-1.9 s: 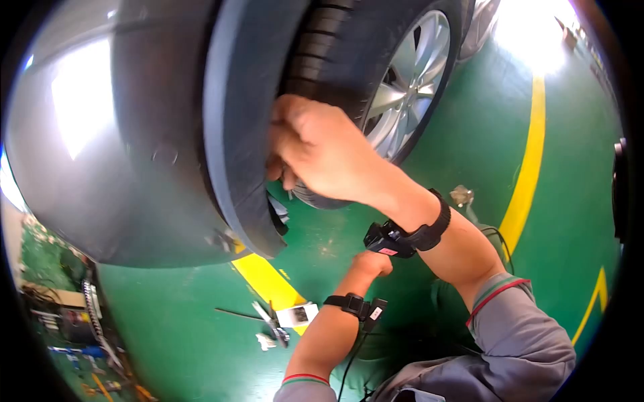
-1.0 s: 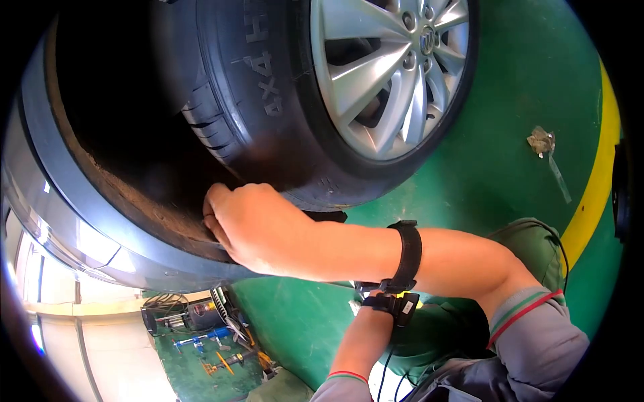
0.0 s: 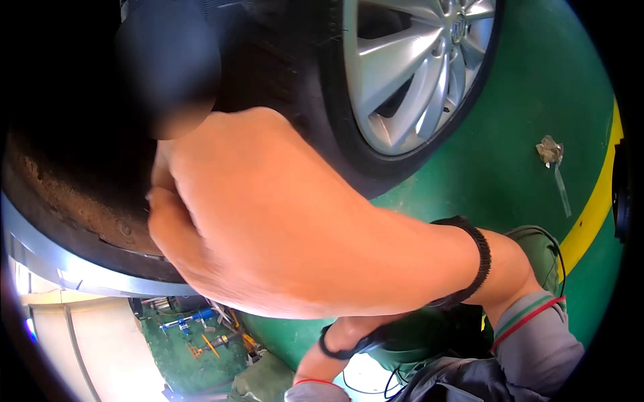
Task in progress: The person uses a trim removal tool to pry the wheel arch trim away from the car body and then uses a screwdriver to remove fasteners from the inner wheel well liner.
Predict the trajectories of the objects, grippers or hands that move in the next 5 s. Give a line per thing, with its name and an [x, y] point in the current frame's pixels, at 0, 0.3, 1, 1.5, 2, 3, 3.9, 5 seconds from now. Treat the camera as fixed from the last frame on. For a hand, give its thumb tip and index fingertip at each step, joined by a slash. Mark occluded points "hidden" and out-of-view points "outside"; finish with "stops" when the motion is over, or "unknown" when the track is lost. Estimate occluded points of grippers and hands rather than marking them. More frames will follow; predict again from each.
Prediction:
small L-shaped metal hex key: [148, 197] [197, 227] [196, 262] [197, 290] [170, 298] [172, 294] [188, 303] hidden
left hand: [411, 287]/[420, 264] [164, 338]/[184, 332] [86, 284]/[86, 264] [79, 279]/[92, 280] [79, 287]/[89, 276] [84, 291]/[87, 261] [82, 289]/[93, 262] [81, 285]/[88, 260]
right hand: [216, 241]/[215, 216] [213, 230]/[224, 222] [161, 217]/[165, 216] [156, 213]/[160, 223] [139, 213]/[146, 231] [148, 210]/[160, 228] [148, 211]/[160, 229] [145, 213]/[162, 217]

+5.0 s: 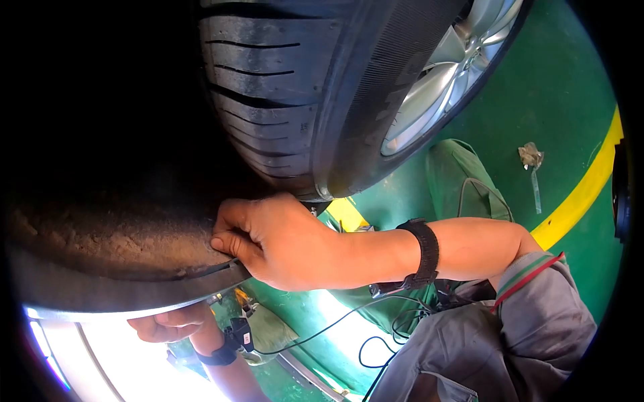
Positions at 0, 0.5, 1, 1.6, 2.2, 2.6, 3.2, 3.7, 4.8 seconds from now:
small L-shaped metal hex key: hidden [232, 243] [241, 239] [221, 234] [234, 252] [247, 269] [227, 232] [189, 184] [238, 234]
left hand: [160, 310]/[148, 281] [161, 313]/[148, 275] [161, 310]/[158, 296] [161, 310]/[154, 278] [161, 312]/[158, 300] stops
right hand: [222, 241]/[235, 239] [250, 251]/[228, 235] [274, 249]/[240, 237] [252, 221]/[231, 203] [168, 230]/[177, 223] [274, 299]/[269, 260] [251, 226]/[246, 220] [205, 208]/[191, 170] [261, 236]/[265, 225]

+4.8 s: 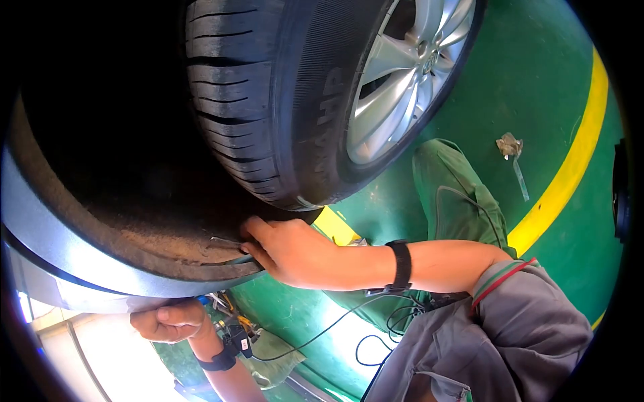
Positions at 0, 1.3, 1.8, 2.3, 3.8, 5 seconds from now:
small L-shaped metal hex key: [227, 241] [224, 265] [215, 241] hidden [213, 242] [211, 246]
right hand: [248, 242]/[251, 233] [261, 273]/[262, 259] [216, 213]/[216, 207] [201, 247]/[192, 236] [238, 275]/[237, 262] [243, 265]/[230, 265]

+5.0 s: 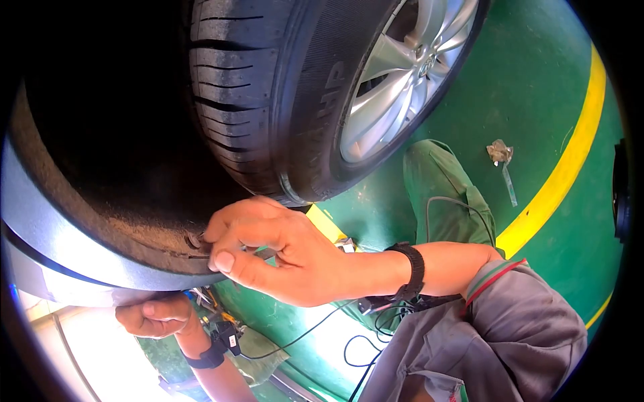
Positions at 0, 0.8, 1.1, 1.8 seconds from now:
small L-shaped metal hex key: [202, 237] [180, 184] [229, 257] [205, 229]
right hand: [236, 258]/[222, 258] [199, 205]/[186, 194] [239, 247]/[220, 252] [219, 230]/[208, 224]

